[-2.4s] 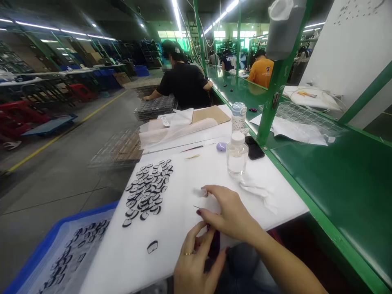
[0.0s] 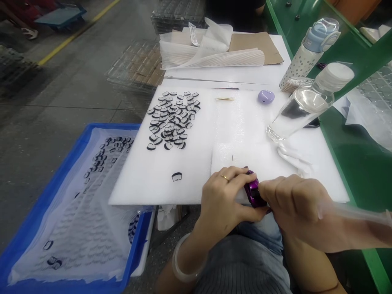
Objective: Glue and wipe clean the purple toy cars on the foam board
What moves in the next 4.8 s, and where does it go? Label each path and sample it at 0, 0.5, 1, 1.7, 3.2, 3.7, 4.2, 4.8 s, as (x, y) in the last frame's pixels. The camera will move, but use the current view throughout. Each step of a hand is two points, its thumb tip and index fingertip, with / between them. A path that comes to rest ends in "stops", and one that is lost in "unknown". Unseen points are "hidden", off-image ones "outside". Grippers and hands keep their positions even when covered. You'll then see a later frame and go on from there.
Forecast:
clear glue syringe: (331, 212) (297, 171) (274, 143) (268, 142) stops
left hand: (263, 204)/(255, 177) (266, 202)/(256, 178) (266, 209)/(255, 179) (258, 211)/(254, 181) (257, 208)/(250, 181) stops

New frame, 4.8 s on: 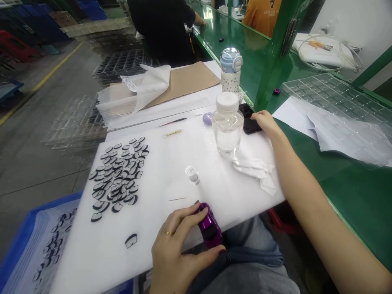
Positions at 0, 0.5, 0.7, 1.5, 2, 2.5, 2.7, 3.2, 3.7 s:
purple toy car: (209, 226) (209, 225) (209, 225) (209, 225) (209, 225) (204, 227) (202, 227) (192, 222) (165, 245)
white wiping cloth: (257, 171) (257, 171) (257, 171) (257, 171) (257, 171) (257, 171) (257, 171) (244, 162) (253, 246)
left hand: (220, 241)/(204, 213) (220, 241)/(205, 214) (220, 240)/(205, 214) (220, 240)/(205, 214) (220, 240)/(205, 214) (226, 244)/(207, 212) (225, 244)/(205, 211) (211, 235)/(205, 211) (241, 270)/(233, 269)
right hand: (249, 119)/(254, 117) (245, 122)/(256, 116) (250, 121)/(255, 117) (244, 119)/(254, 115) (255, 121)/(252, 118) (240, 120)/(251, 113) (253, 117)/(255, 119) (236, 158)/(239, 159) (235, 227)/(245, 241)

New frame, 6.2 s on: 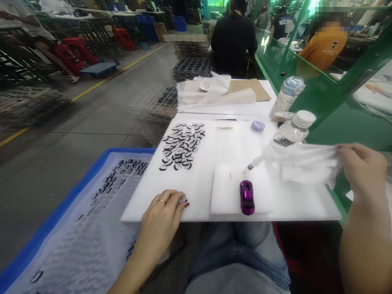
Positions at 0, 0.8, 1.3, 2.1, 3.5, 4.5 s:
purple toy car: (247, 197) (247, 197) (247, 197) (247, 197) (248, 195) (296, 183)
white wiping cloth: (304, 163) (248, 192) (239, 196) (251, 203) (257, 201) (294, 180)
small black-rimmed toy windshield: (183, 199) (239, 197) (233, 201) (239, 198) (247, 191) hidden
left hand: (183, 199)/(184, 197) (236, 196)/(243, 191) (238, 199)/(242, 194) (238, 198)/(240, 192) (245, 209)/(251, 191) (255, 212)/(246, 186)
right hand: (353, 150)/(351, 153) (254, 197)/(247, 197) (251, 206)/(244, 208) (260, 205)/(254, 204) (262, 202)/(256, 198) (291, 185)/(296, 171)

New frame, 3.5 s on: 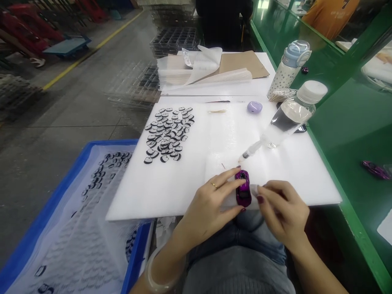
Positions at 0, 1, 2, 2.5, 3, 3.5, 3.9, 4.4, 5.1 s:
purple toy car: (243, 189) (297, 171) (365, 192) stops
purple toy car: (375, 170) (375, 170) (375, 170) outside (244, 195) (251, 201) (249, 197) stops
clear glue syringe: (252, 149) (252, 149) (252, 149) (252, 149) (256, 147) (312, 156) (317, 180) (308, 179) (316, 192)
white wiping cloth: (255, 193) (294, 166) stops
left hand: (241, 201)/(248, 182) (253, 204)/(241, 177) (249, 198)/(246, 185) (250, 199)/(247, 185) (239, 197)/(245, 182) (252, 210)/(258, 192) (252, 210)/(257, 187) stops
right hand: (259, 194)/(253, 190) (292, 172)/(298, 157) (352, 162)/(349, 156) (391, 181)/(390, 179) (255, 157)/(252, 154) (296, 161)/(277, 159) outside/(320, 201) (349, 163)/(303, 195) (373, 188)/(304, 203)

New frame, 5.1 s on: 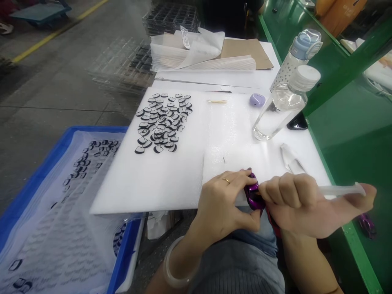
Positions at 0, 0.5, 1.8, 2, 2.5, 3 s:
purple toy car: (254, 194) (254, 192) (255, 192) (252, 186) (249, 180) (249, 181)
clear glue syringe: (322, 191) (331, 242) (271, 138) stops
white wiping cloth: (292, 159) (292, 159) (292, 159) (292, 159) (305, 163) (324, 149)
left hand: (253, 207)/(256, 182) (256, 209)/(257, 183) (254, 207)/(257, 185) (249, 200)/(256, 180) (248, 194)/(255, 172) (247, 192)/(252, 166)
right hand: (390, 190)/(310, 202) (341, 236)/(308, 240) (328, 158)/(319, 155) (321, 150)/(311, 153) (310, 146)/(305, 148) (366, 117)/(340, 128)

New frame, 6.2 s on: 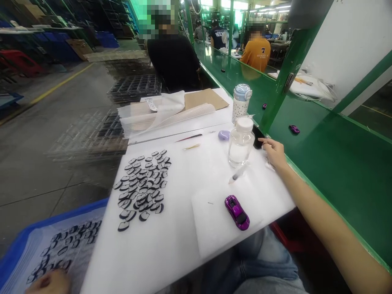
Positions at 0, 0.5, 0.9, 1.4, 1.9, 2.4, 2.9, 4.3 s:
white wiping cloth: (269, 159) (271, 155) (269, 157) (268, 158) (271, 159) (270, 157) (271, 138) hidden
small black-rimmed toy windshield: hidden hidden hidden (153, 256) (165, 251) (228, 221) (225, 213) (218, 226)
right hand: (264, 145)/(263, 149) (272, 140)/(271, 145) (267, 142)/(267, 147) (266, 142)/(265, 147) (270, 140)/(270, 146) (270, 139)/(271, 144) (271, 118)/(269, 125) unknown

